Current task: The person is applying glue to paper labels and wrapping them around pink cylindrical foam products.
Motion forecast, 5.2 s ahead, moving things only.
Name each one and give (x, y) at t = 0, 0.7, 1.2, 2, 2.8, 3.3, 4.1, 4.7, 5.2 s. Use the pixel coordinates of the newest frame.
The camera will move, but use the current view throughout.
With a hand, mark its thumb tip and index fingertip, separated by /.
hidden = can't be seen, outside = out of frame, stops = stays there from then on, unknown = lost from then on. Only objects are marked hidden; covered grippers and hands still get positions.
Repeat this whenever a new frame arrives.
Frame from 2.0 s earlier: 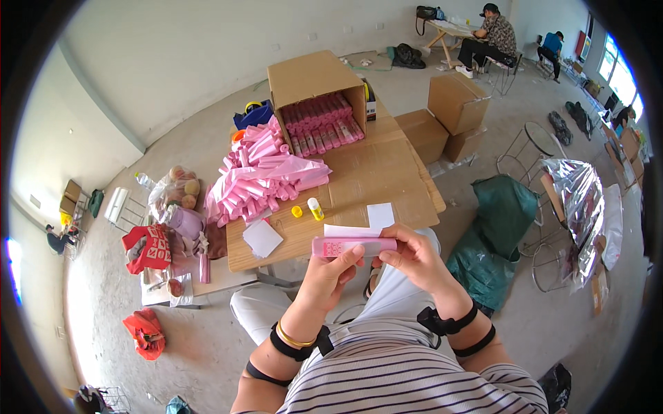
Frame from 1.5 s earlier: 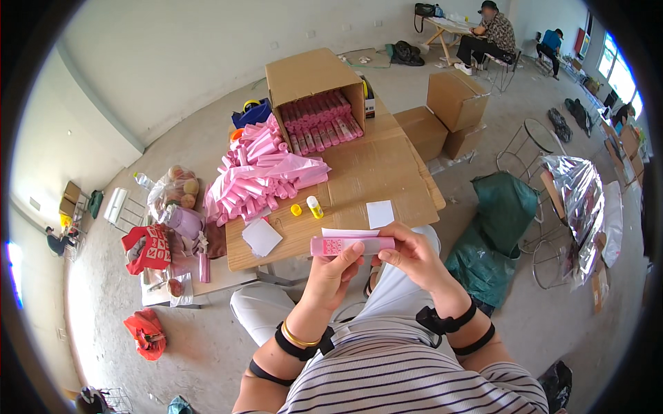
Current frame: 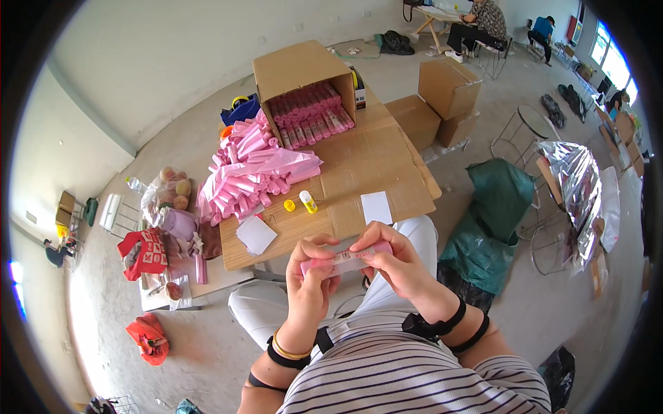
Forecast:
pink roll: (347, 260) (349, 271) (346, 272) (343, 266) (312, 249) (279, 234) (291, 240) (298, 264) (285, 259)
printed paper label: (347, 260) (347, 271) (344, 272) (342, 267) (313, 249) (279, 234) (290, 241) (298, 264) (285, 259)
yellow glue stick: (308, 202) (308, 202) (308, 202) (308, 202) (308, 202) (308, 202) (297, 235) (342, 178) (316, 277)
left hand: (326, 263)/(326, 257) (325, 272)/(333, 273) (317, 268)/(330, 277) (331, 277)/(328, 261) (295, 240)/(271, 230) (274, 231)/(287, 228) (274, 231)/(299, 219) (275, 251)/(311, 235) (260, 252)/(288, 227)
right hand: (363, 253)/(357, 250) (370, 273)/(362, 264) (367, 281)/(359, 268) (363, 274)/(357, 255) (332, 254)/(343, 246) (305, 228)/(312, 225) (293, 252)/(282, 231) (313, 210)/(315, 185) (300, 290)/(290, 264)

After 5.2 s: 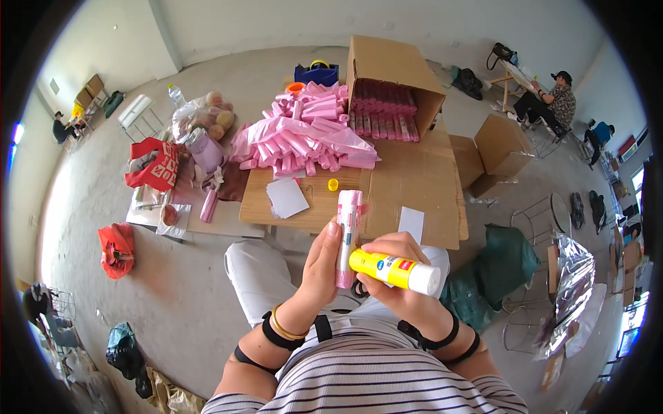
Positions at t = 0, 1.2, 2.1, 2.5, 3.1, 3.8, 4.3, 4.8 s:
pink roll: (347, 239) (357, 251) (368, 249) (370, 253) (370, 253) (368, 251) (364, 245) (367, 243)
printed paper label: (347, 239) (357, 251) (368, 251) stops
yellow glue stick: (395, 271) (448, 212) (435, 244) (439, 242) (443, 236) (432, 239) (426, 247) (431, 234)
left hand: (330, 221)/(358, 208) (341, 231)/(382, 220) (385, 267)/(375, 241) (387, 268)/(380, 243) (366, 245)/(380, 240) (374, 256)/(374, 240) stops
right hand: (358, 277)/(369, 248) (422, 222)/(423, 201) (388, 250)/(392, 239) (393, 249)/(393, 240) (403, 240)/(400, 237) (389, 245)/(388, 238) (387, 244)/(388, 241) (392, 238)/(390, 238)

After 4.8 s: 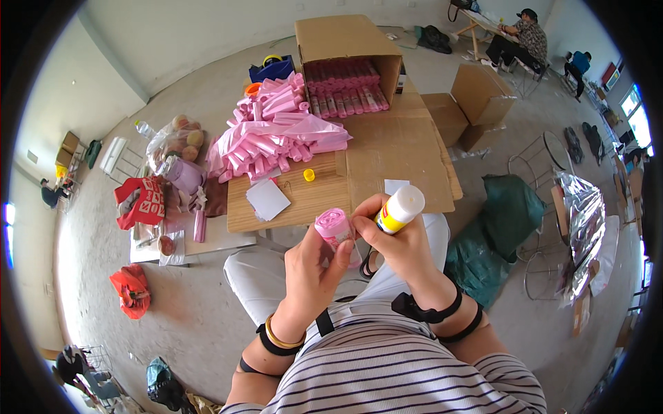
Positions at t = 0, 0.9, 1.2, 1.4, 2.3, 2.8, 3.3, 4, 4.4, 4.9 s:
pink roll: (336, 233) (336, 237) (334, 239) (312, 234) (315, 238) (310, 239) (323, 241) (339, 256) (337, 247) (317, 226)
printed paper label: (342, 239) (344, 240) (343, 240) (325, 240) (316, 231) (316, 232) (323, 241) (339, 256) (337, 247) (317, 226)
yellow glue stick: (398, 210) (397, 205) (396, 204) (391, 205) (371, 241) (373, 235) (400, 198) (360, 213) (371, 183) (361, 160)
left hand: (350, 242)/(340, 229) (346, 247)/(339, 231) (345, 248)/(339, 233) (329, 242)/(322, 226) (323, 248)/(322, 231) (320, 242)/(306, 224) (299, 219)/(321, 207) (323, 223)/(345, 217) (321, 217)/(349, 219) (298, 199)/(330, 198)
right hand: (357, 223)/(357, 222) (355, 225)/(356, 219) (355, 223)/(356, 218) (380, 221)/(376, 221) (358, 258)/(368, 238) (359, 252)/(373, 231) (396, 210)/(380, 184) (349, 239)/(350, 199) (356, 207)/(363, 173) (356, 168)/(364, 159)

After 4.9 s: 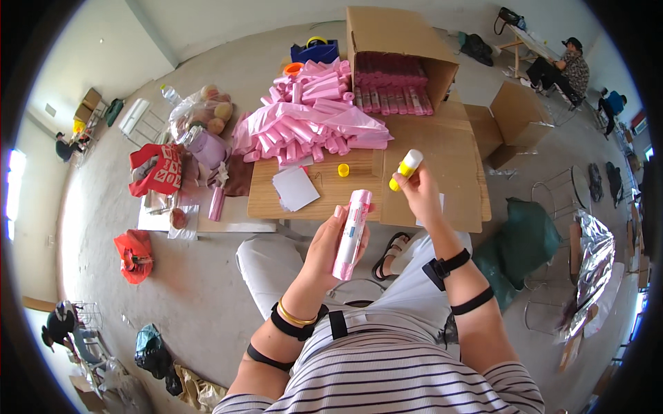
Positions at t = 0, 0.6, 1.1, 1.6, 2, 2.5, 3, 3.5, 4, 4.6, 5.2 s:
pink roll: (352, 235) (337, 214) (358, 216) (615, 224) (440, 199) (447, 134) (428, 105) hidden hidden hidden hidden
printed paper label: (352, 235) (337, 214) (358, 216) (615, 224) (440, 199) (447, 134) (428, 105) hidden hidden hidden hidden
yellow glue stick: (406, 170) (369, 177) stops
pink roll: (217, 203) (217, 203) (217, 203) (217, 203) (217, 203) (217, 203) (217, 203) (220, 204) (265, 206) (366, 257) (373, 258)
left hand: (338, 204)/(369, 205) (324, 199)/(351, 191) (354, 208)/(353, 189) (354, 228)/(351, 209) (361, 221)/(367, 217) (337, 228)/(342, 226) (294, 224)/(296, 220) (219, 213)/(214, 211) (278, 225)/(284, 221) (349, 276)/(338, 234) (368, 242)/(380, 233)
right hand: (396, 175)/(405, 167) (363, 184)/(372, 174) (377, 217)/(369, 214) (567, 191)/(567, 171) (437, 219)/(446, 201) (447, 128)/(445, 134) (431, 107)/(430, 108) (466, 135)/(463, 134) (299, 196)/(298, 178) (390, 237)/(386, 232) (405, 242)/(398, 211)

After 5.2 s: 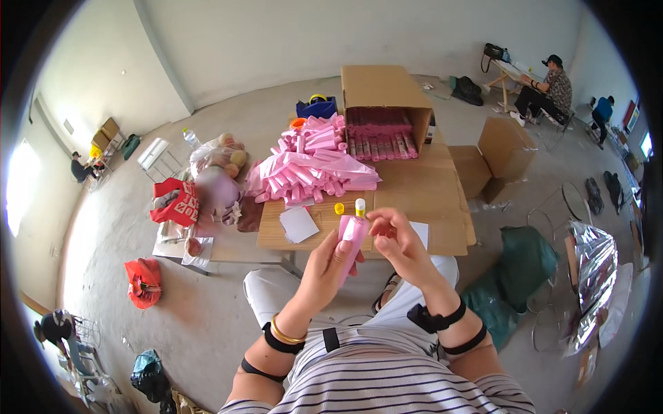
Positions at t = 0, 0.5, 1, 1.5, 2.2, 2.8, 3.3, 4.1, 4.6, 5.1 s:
pink roll: (349, 248) (361, 255) (362, 264) (379, 280) (439, 227) (440, 220) (431, 219) (394, 244) (366, 243) (369, 254)
printed paper label: (420, 235) (420, 235) (420, 235) (420, 235) (420, 235) (416, 232) (408, 225) (396, 228) (367, 236) (366, 249)
left hand: (346, 239)/(359, 239) (364, 267)/(360, 255) (360, 282)/(364, 278) (367, 294)/(377, 299) (397, 253)/(398, 253) (406, 240)/(406, 244) (400, 236)/(398, 231) (390, 253)/(391, 240) (366, 244)/(369, 240) (353, 251)/(354, 247)
right hand: (375, 240)/(372, 221) (369, 234)/(376, 240) (380, 240)/(382, 246) (387, 288)/(384, 278) (449, 237)/(441, 240) (448, 228)/(441, 230) (443, 229)/(433, 231) (417, 238)/(419, 245) (396, 244)/(393, 238) (385, 257)/(385, 247)

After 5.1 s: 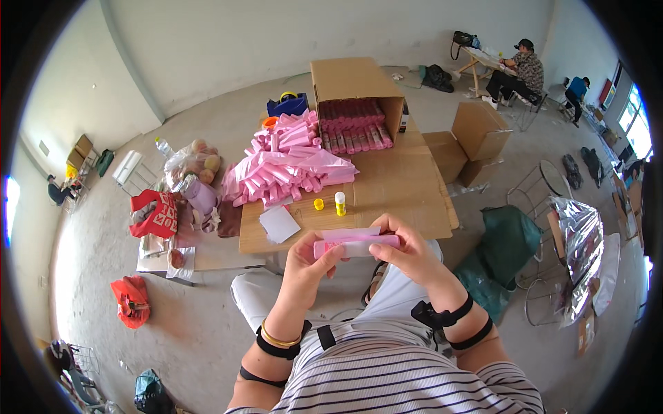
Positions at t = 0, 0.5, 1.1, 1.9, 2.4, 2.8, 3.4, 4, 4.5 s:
pink roll: (356, 246) (356, 256) (354, 263) (352, 265) (349, 265) (346, 268) (350, 268) (345, 264) (331, 260)
printed paper label: (352, 241) (358, 254) (357, 262) (352, 265) (349, 264) (348, 265) (353, 264) (342, 261) (326, 254)
left hand: (339, 245)/(339, 241) (342, 254)/(343, 250) (337, 262)/(339, 260) (336, 267)/(339, 262) (331, 269)/(338, 262) (325, 271)/(333, 265) (335, 278)/(339, 270) (331, 260)/(333, 255) (310, 258)/(306, 238)
right hand: (372, 247)/(371, 238) (372, 253)/(367, 246) (369, 260)/(362, 255) (368, 258)/(362, 257) (365, 262)/(356, 260) (362, 273)/(353, 267) (365, 273)/(358, 264) (358, 275)/(355, 253) (348, 265)/(339, 249)

